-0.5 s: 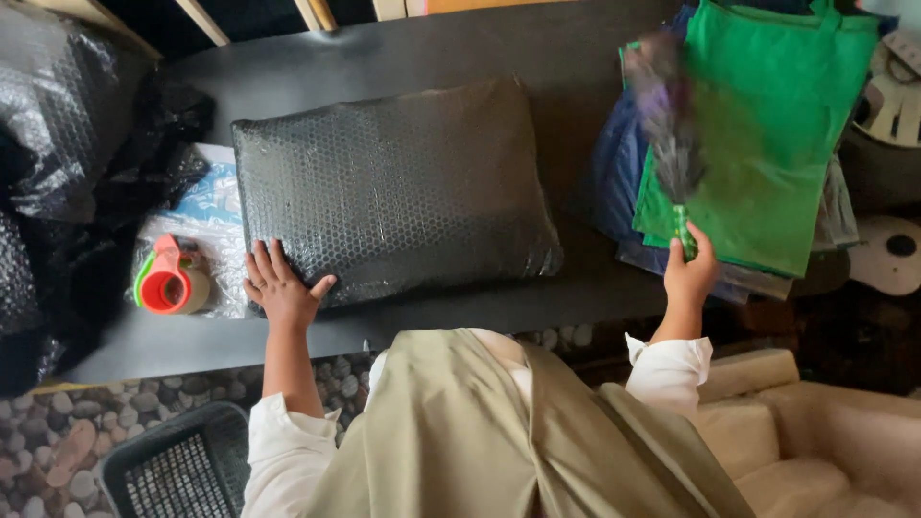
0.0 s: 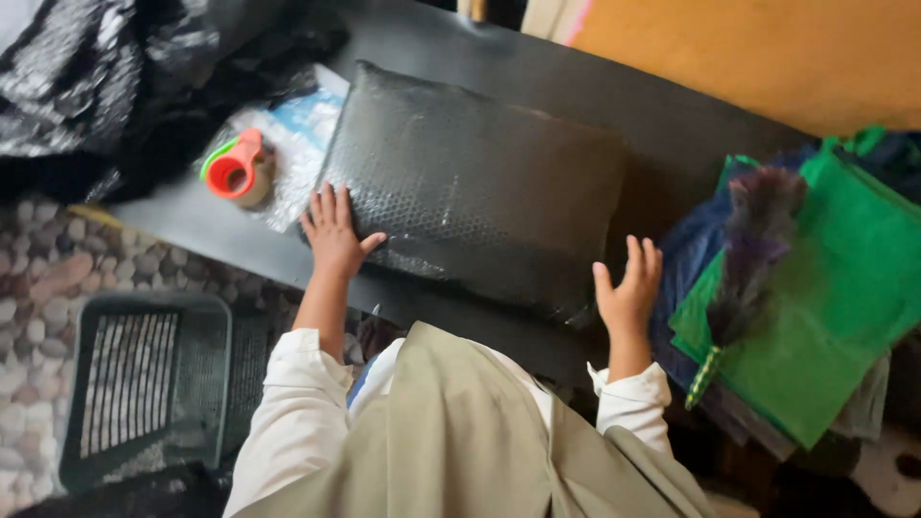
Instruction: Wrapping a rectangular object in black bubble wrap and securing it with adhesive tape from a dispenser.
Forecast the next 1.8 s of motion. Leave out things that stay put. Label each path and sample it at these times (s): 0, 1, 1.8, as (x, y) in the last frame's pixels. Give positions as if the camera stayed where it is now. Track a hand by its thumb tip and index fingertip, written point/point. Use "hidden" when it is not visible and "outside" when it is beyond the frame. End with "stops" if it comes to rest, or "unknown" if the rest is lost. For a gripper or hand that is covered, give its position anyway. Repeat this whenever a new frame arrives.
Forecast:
black bubble-wrapped package: (468, 194) (372, 261) outside
left hand: (384, 240)/(342, 188) (261, 353)/(233, 331) outside
right hand: (598, 264)/(632, 237) (518, 301)/(526, 282) (138, 489)/(109, 485)

